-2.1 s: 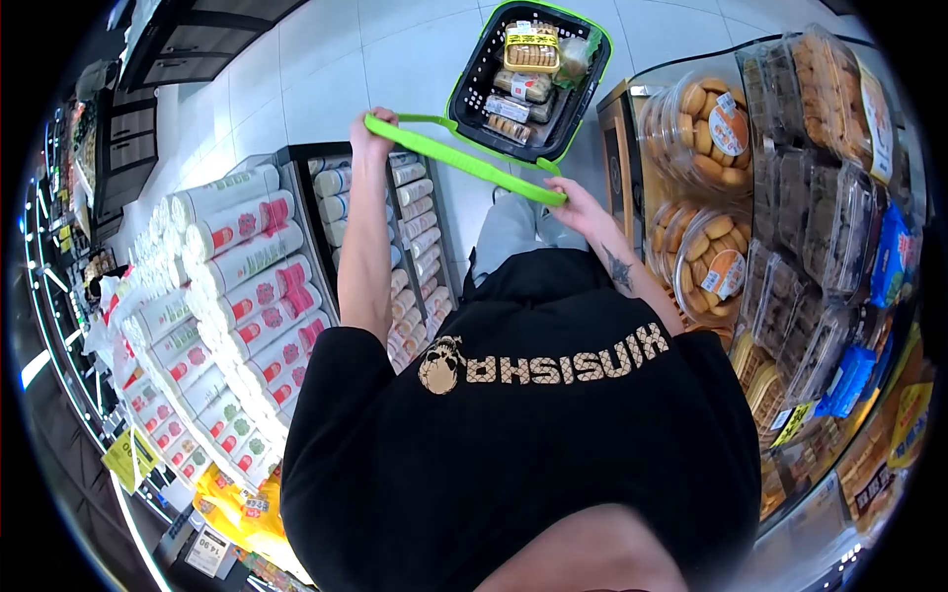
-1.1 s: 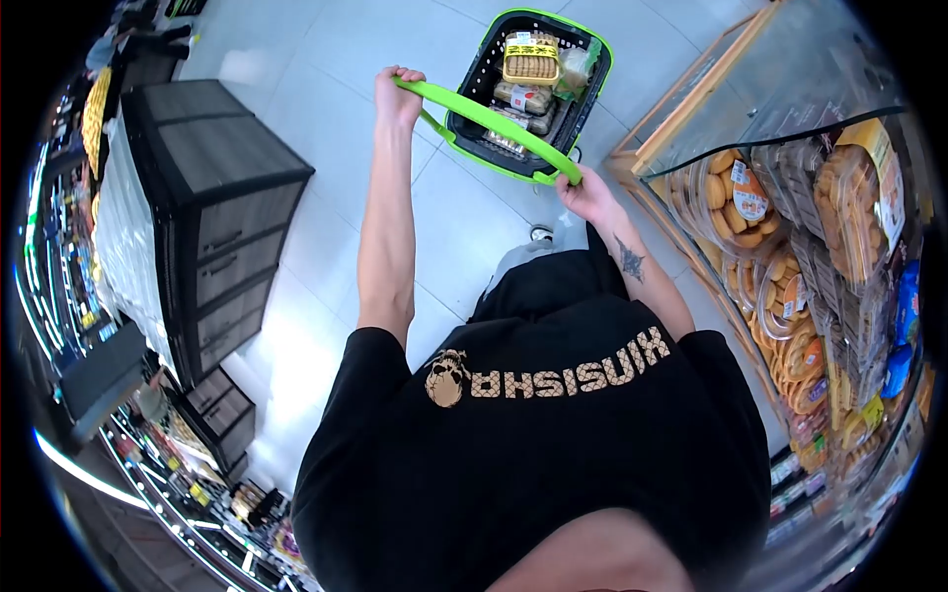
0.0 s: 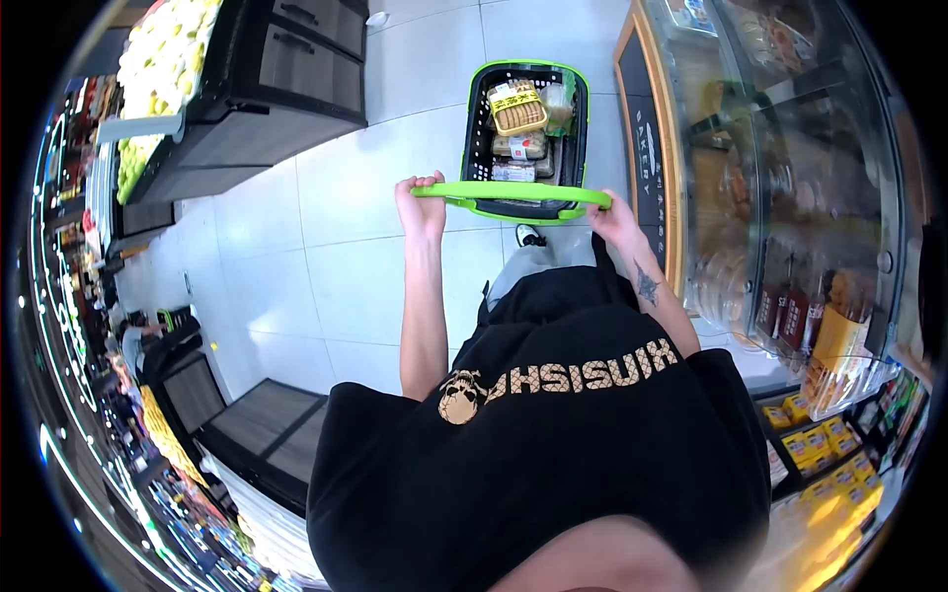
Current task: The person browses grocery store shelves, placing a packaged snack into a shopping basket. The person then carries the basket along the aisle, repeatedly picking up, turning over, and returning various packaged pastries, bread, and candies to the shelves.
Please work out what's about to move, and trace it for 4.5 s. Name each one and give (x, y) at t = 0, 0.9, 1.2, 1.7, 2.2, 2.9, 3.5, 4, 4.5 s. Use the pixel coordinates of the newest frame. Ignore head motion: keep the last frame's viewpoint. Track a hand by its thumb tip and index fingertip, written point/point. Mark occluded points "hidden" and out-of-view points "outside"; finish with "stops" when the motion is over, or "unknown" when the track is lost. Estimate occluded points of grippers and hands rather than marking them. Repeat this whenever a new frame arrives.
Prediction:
black shopping basket with green rim and handle: (526, 141) outside outside outside outside outside outside outside outside
left hand: (414, 178)/(413, 184) outside outside outside outside outside outside outside outside
right hand: (600, 189)/(599, 194) (598, 7)/(596, 11) outside outside outside outside outside outside outside

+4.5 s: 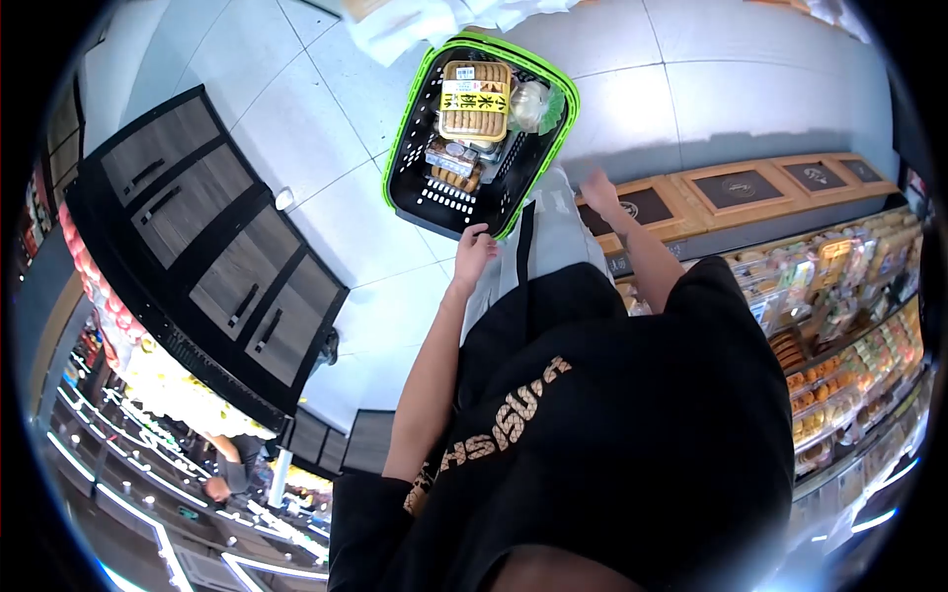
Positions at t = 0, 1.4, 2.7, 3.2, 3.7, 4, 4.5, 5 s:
black shopping basket with green rim and handle: (478, 138) (539, 103) (662, 98) (694, 104) (698, 88) stops
left hand: (486, 235)/(488, 226) (629, 170)/(631, 163) (694, 160)/(684, 168) (722, 165)/(712, 172) (787, 197)/(785, 192) (785, 198)/(781, 195) (876, 97)/(868, 90) unknown
right hand: (580, 180)/(592, 174) (560, 101)/(566, 73) (706, 66)/(699, 41) (743, 82)/(738, 58) (868, 120)/(862, 115) (876, 123)/(870, 118) unknown

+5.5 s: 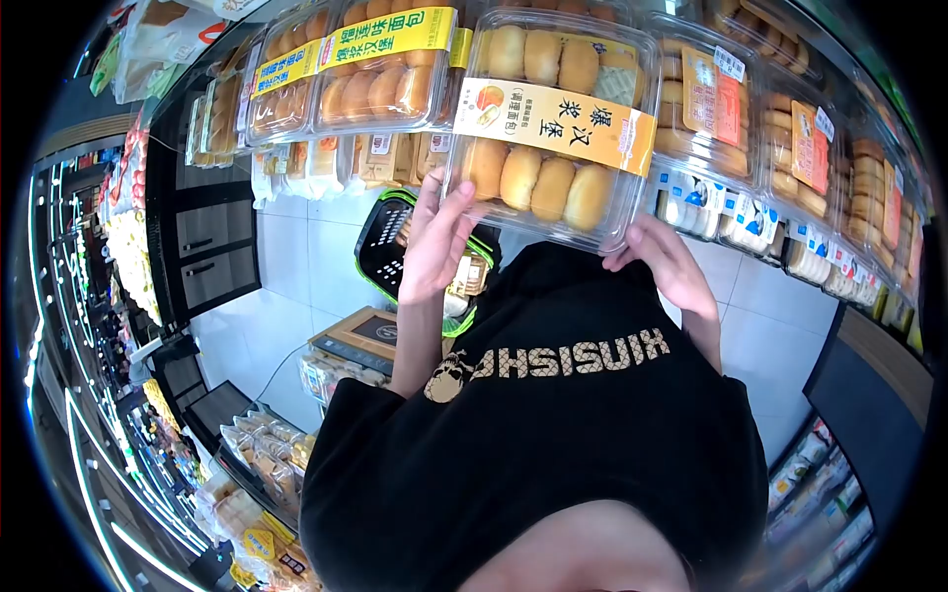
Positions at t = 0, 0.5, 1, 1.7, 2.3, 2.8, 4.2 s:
clear box of buns with an orange-and-white band: (551, 126) (559, 147) (573, 170) (582, 301) (562, 153) (573, 97) (535, 58)
left hand: (468, 188)/(462, 165) (515, 232)/(507, 172) (555, 246)/(554, 211) (550, 287)/(526, 246) (530, 226)/(495, 174) (539, 219)/(469, 133) (502, 297)/(500, 295)
right hand: (629, 228)/(609, 223) (624, 241)/(629, 187) (659, 231)/(656, 195) (631, 269)/(665, 191) (623, 266)/(638, 204) (652, 210)/(665, 157) (593, 391)/(594, 393)

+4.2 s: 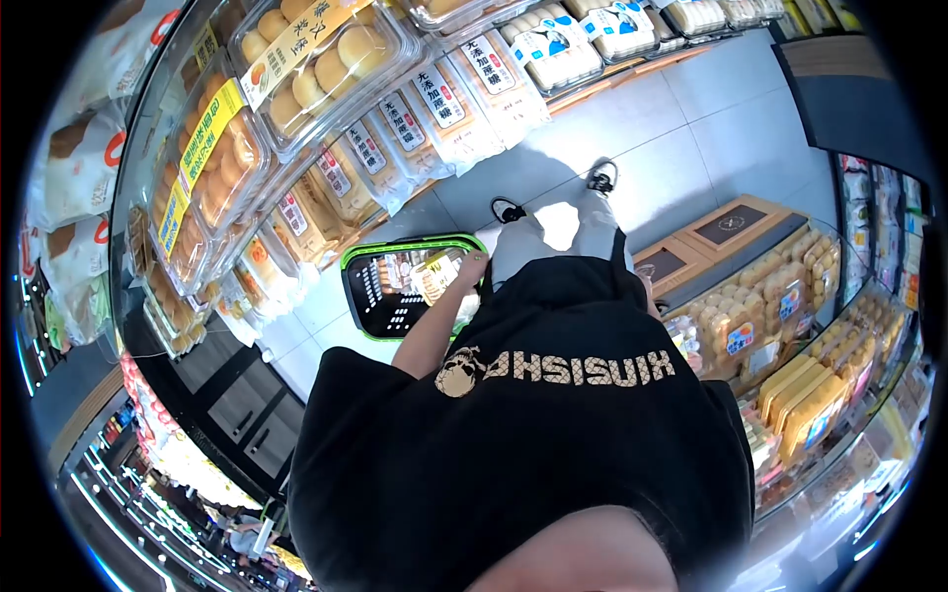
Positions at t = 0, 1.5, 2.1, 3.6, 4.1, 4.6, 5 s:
left hand: (484, 259)/(482, 260) outside outside outside outside outside outside
right hand: (629, 276)/(632, 278) (756, 79)/(746, 75) outside unknown

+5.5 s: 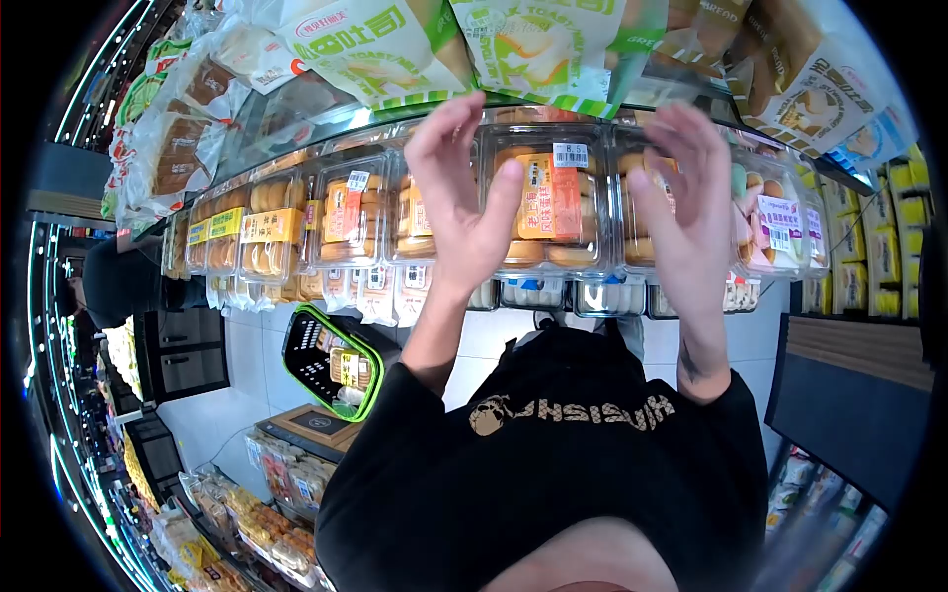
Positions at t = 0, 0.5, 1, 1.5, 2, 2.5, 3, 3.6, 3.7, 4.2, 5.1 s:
green-and-white bag of milk toast bread: (541, 52) (559, 58) (758, 244) (717, 366) (704, 445) (641, 507) (659, 501) (806, 430) (835, 387) (602, 51) (525, 68)
left hand: (520, 163)/(461, 106) (575, 88)/(504, 27) (656, 334)/(688, 214) (619, 411)/(691, 370) (609, 479)/(679, 420) (645, 518)/(663, 474) (675, 492)/(680, 465) (686, 487)/(743, 418) (700, 447)/(750, 357) (568, 143)/(502, 55) (461, 331)/(461, 318)
right hand: (635, 180)/(672, 117) (593, 84)/(623, 49) (679, 311)/(705, 266) (671, 376)/(686, 325) (704, 494)/(689, 438) (667, 484)/(629, 476) (680, 490)/(646, 482) (731, 455)/(757, 398) (755, 408)/(780, 359) (621, 84)/(648, 23) (594, 186)/(654, 143)

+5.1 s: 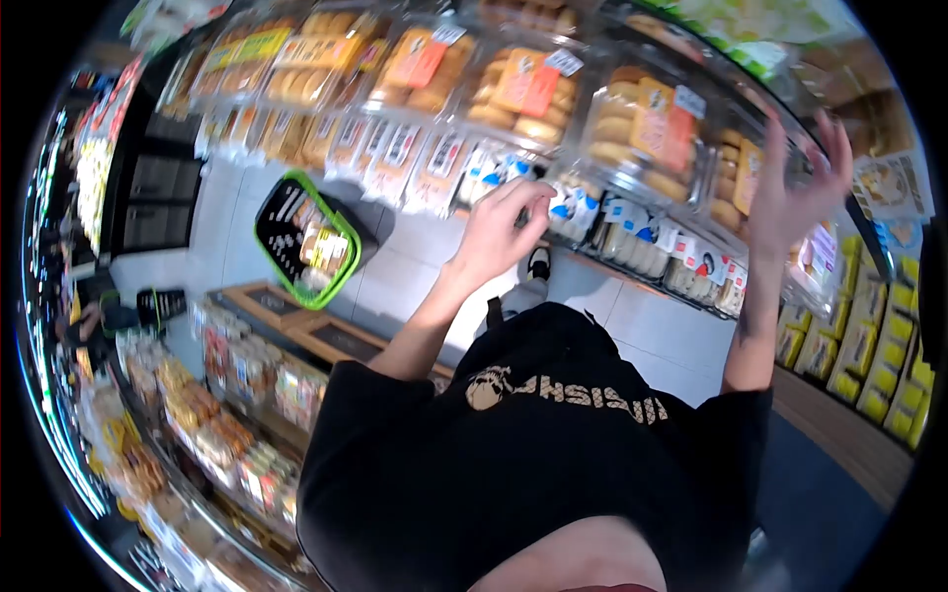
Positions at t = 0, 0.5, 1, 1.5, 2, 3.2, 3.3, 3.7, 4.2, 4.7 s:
black shopping basket with green rim and handle: (308, 240) (308, 240) (308, 240) (308, 240) (308, 240) (329, 251) (331, 254) (336, 261) (330, 263) (325, 268)
left hand: (542, 212)/(548, 198) (441, 384)/(440, 385) (414, 375)/(414, 374) (373, 357)/(378, 359) (320, 317)/(327, 318) (331, 307)/(331, 321) (336, 310)/(337, 324) (345, 314)/(350, 325) (339, 311)/(337, 322) (321, 319)/(325, 321)
right hand: (762, 131)/(820, 130) (581, 383)/(581, 383) (565, 378)/(565, 376) (503, 319)/(506, 312) (373, 262)/(380, 251) (349, 254)/(349, 230) (355, 255)/(353, 231) (357, 253)/(355, 233) (349, 252)/(348, 239) (348, 249)/(350, 241)

